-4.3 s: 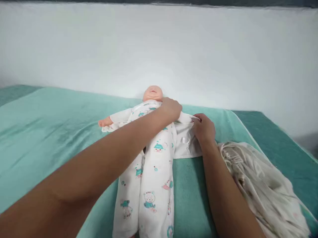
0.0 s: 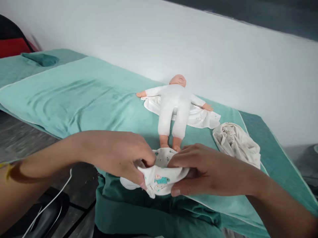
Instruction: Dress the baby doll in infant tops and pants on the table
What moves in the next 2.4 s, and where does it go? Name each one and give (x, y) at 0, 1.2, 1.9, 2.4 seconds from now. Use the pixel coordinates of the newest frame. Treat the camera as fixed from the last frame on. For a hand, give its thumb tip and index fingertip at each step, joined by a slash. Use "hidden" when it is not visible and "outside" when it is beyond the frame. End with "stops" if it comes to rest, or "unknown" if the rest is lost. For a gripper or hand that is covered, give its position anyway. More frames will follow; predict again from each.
baby doll with white cloth body: (175, 100) (175, 101) (150, 89) (133, 83)
white baby pants with teal print: (160, 175) (134, 121) stops
left hand: (150, 182)/(139, 170) (170, 112)/(166, 107) (145, 80)/(146, 91) (119, 82)/(116, 79)
right hand: (170, 193)/(181, 182) (181, 88)/(187, 84) (162, 71)/(167, 74) (149, 72)/(153, 78)

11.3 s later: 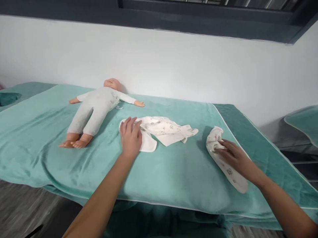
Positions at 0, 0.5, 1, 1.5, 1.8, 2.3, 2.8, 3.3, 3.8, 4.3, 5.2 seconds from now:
cream long-sleeved baby top: (160, 130) (160, 130) (163, 126) (166, 122) (167, 125) (162, 148) (160, 138) (162, 128) (163, 124) (163, 127) (165, 128)
cream baby pants with pastel print: hidden (227, 155) (234, 156) stops
left hand: (139, 130)/(142, 122) (141, 129)/(143, 123) (149, 120)/(152, 121) (120, 104)/(127, 97) (116, 108)/(117, 108) (149, 133)/(152, 129) (149, 120)/(144, 112) (152, 113)/(147, 108) (151, 111)/(148, 106) (152, 117)/(148, 111) (152, 130)/(151, 124)

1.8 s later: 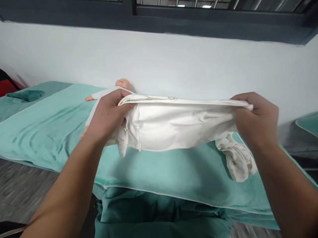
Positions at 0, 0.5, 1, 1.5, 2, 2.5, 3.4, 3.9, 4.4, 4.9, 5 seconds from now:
cream long-sleeved baby top: (174, 122) (167, 145) (166, 136) (167, 126) (169, 123) (168, 125) stops
left hand: (134, 103)/(134, 104) (157, 129)/(160, 126) (157, 117)/(152, 110) (159, 111)/(155, 106) (159, 109)/(155, 105) (160, 115)/(156, 110) (159, 127)/(159, 122) stops
right hand: (237, 109)/(228, 103) (176, 133)/(174, 125) (173, 124)/(178, 113) (174, 114)/(179, 108) (182, 115)/(182, 106) (170, 127)/(171, 120) (205, 122)/(208, 122) (207, 118)/(210, 113) (213, 118)/(213, 114) (212, 116)/(213, 114) (214, 116)/(216, 111)

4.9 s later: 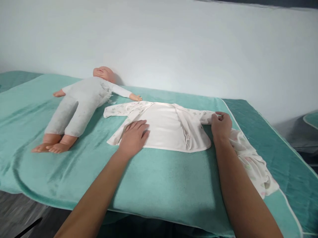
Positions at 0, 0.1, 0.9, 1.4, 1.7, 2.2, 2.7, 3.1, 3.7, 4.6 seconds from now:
right hand: (214, 115)/(216, 112) (218, 115)/(220, 109) (164, 119)/(170, 112) (158, 117)/(162, 110) (154, 119)/(159, 111) (139, 122)/(143, 113) unknown

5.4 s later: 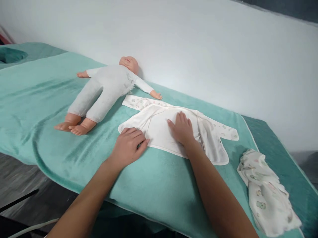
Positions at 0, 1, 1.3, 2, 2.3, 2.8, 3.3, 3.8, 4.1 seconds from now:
baby doll with white cloth body: (110, 82) (110, 82) (110, 82) (112, 81) (136, 89) (184, 125) (186, 127) (195, 133) (195, 134)
cream long-sleeved baby top: (171, 130) (173, 131) (173, 131) (173, 131) (173, 131) (173, 131) (173, 131) (160, 129) (158, 130)
left hand: (147, 140)/(143, 145) (147, 137)/(141, 144) (139, 132)/(136, 140) (99, 81)/(107, 94) (124, 91)/(131, 95) (179, 133)/(174, 128) (174, 128)/(172, 125) (149, 109)/(147, 109) (144, 106)/(144, 106)
right hand: (168, 120)/(176, 114) (197, 155)/(199, 157) (185, 138)/(189, 147) unknown

